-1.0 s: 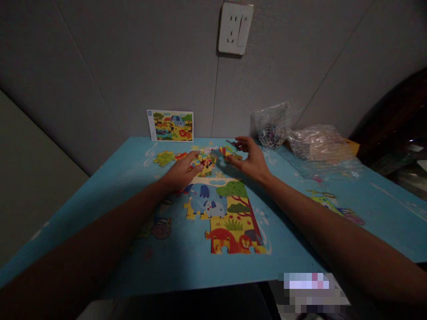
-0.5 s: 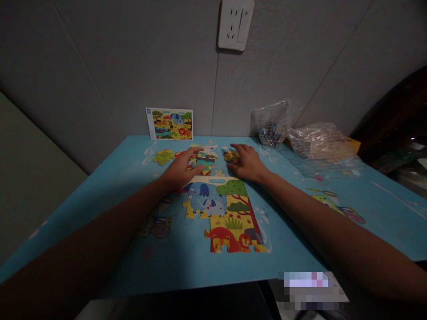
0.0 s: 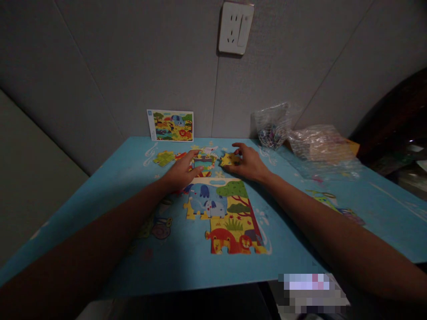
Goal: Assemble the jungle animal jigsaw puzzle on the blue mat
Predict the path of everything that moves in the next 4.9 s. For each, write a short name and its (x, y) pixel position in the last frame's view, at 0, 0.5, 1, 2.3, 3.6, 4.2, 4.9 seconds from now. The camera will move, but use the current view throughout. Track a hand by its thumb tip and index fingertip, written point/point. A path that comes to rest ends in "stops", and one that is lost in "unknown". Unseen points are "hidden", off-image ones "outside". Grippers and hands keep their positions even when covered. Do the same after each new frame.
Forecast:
yellow puzzle piece with red grass: hidden hidden hidden (185, 160) (213, 198) (199, 239) (201, 244)
left hand: (201, 167)/(201, 153) (204, 167)/(202, 151) (200, 167)/(201, 153) (189, 163)/(183, 153) (212, 181)/(218, 169) (203, 212)/(220, 187) (192, 227)/(216, 196)
right hand: (225, 166)/(231, 146) (228, 161)/(234, 144) (235, 155)/(237, 149) (234, 152)/(233, 151) (216, 191)/(221, 193) (206, 227)/(218, 219) (213, 237)/(213, 223)

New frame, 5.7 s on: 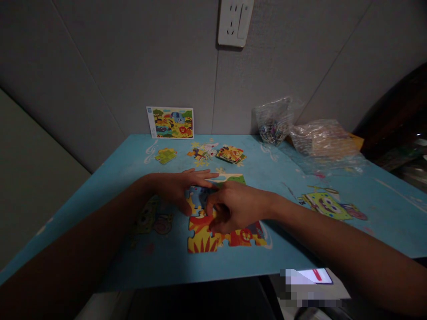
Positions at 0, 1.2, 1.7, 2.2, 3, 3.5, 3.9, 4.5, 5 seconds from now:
partly assembled jungle puzzle: (225, 222) (212, 195) stops
yellow puzzle piece with red grass: (203, 239) (223, 240) (223, 240) (223, 240) (223, 240) (204, 231) stops
lime green puzzle piece: (165, 156) (165, 156) (165, 156) (165, 156) (165, 156) (165, 156) (166, 155) (164, 153) (186, 155)
left hand: (189, 218)/(216, 189) (216, 223)/(232, 189) (214, 223)/(233, 190) unknown
right hand: (216, 232)/(211, 220) (232, 228)/(233, 218) (233, 230)/(233, 218) (231, 232)/(231, 218) (226, 229)/(232, 211) (216, 232)/(224, 209) (225, 176)/(239, 183) (225, 170)/(234, 179) (218, 173)/(219, 161)

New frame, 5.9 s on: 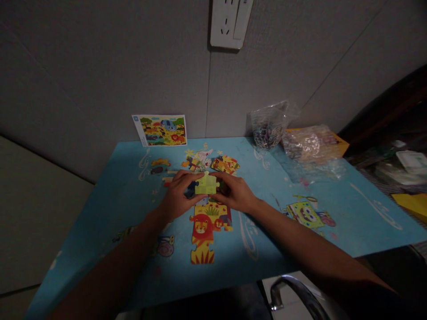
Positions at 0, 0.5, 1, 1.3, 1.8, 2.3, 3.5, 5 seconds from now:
yellow and orange animal puzzle piece: (225, 164) (225, 164) (225, 164) (225, 164) (222, 164) (221, 165) (175, 163) hidden
left hand: (206, 194)/(205, 176) (208, 195)/(199, 193) (202, 188)/(201, 187) (200, 185)/(204, 173) (157, 169)/(153, 164) (194, 181)/(198, 168) (175, 170)/(173, 166) (190, 179)/(188, 162)
right hand: (211, 196)/(209, 176) (211, 197)/(209, 177) (217, 184)/(222, 194) (217, 181)/(221, 194) (220, 173)/(224, 158) (223, 173)/(225, 160) (226, 172)/(228, 159) (225, 173)/(229, 157)

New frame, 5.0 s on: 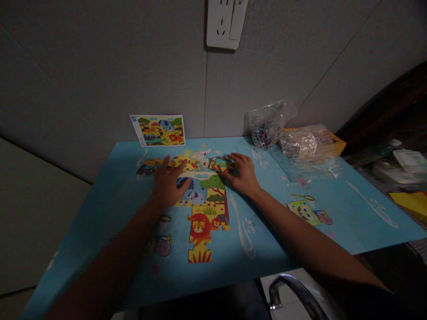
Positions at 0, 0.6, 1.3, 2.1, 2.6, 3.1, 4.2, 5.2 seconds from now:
white and green puzzle piece: hidden hidden hidden hidden (217, 164) (217, 165) (210, 174) hidden
left hand: (187, 179)/(186, 161) (183, 177)/(174, 162) (187, 177)/(191, 163) (192, 185)/(199, 166) (180, 175)/(180, 160) (181, 176)/(180, 159) (197, 197)/(208, 178) (196, 192)/(206, 174)
right hand: (222, 172)/(226, 157) (224, 173)/(224, 160) (221, 173)/(223, 156) (219, 176)/(222, 156) (222, 174)/(227, 157) (224, 174)/(227, 158) (215, 185)/(215, 162) (213, 185)/(216, 159)

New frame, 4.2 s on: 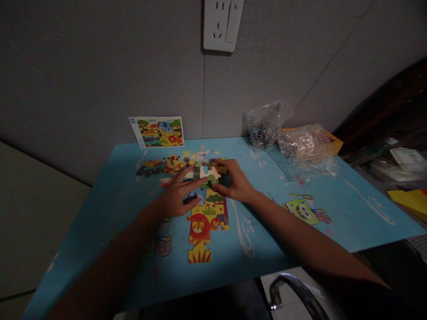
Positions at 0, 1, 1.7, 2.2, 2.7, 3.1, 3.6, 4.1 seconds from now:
yellow puzzle piece with dark blue patch: hidden hidden (215, 165) (215, 165) (201, 168) hidden hidden hidden
green treetop puzzle piece: hidden hidden hidden hidden (221, 168) (221, 165) (185, 161) hidden
teal and green puzzle piece: hidden hidden hidden hidden hidden hidden (225, 163) (213, 170)
left hand: (196, 197)/(207, 178) (195, 193)/(205, 175) (183, 177)/(183, 161) (195, 194)/(204, 185) (193, 188)/(198, 169) (186, 180)/(186, 162) (186, 180)/(187, 163) (193, 192)/(206, 174)
right hand: (214, 185)/(214, 162) (212, 185)/(214, 159) (222, 173)/(225, 158) (222, 171)/(225, 157) (216, 179)/(219, 157) (222, 174)/(227, 156) (224, 171)/(231, 156) (215, 180)/(217, 157)

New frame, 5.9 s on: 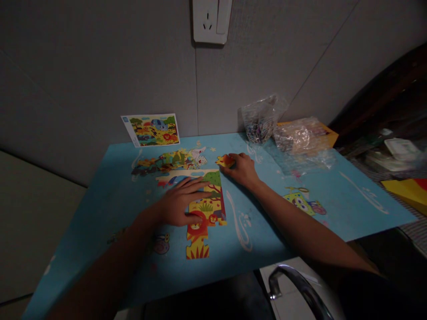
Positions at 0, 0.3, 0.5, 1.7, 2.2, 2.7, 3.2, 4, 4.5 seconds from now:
orange and yellow corner puzzle piece: (225, 162) (209, 177) (208, 192) (216, 231) (219, 244) (219, 242) stops
left hand: (200, 215)/(210, 194) (203, 217)/(210, 196) (203, 217)/(204, 203) (202, 223)/(209, 190) stops
right hand: (221, 167)/(227, 156) (212, 189)/(211, 171) (214, 208)/(204, 188) (216, 232)/(213, 222) (217, 242)/(212, 232) (216, 232)/(206, 226) (216, 224)/(223, 217) (216, 228)/(222, 218) (216, 228)/(222, 218)

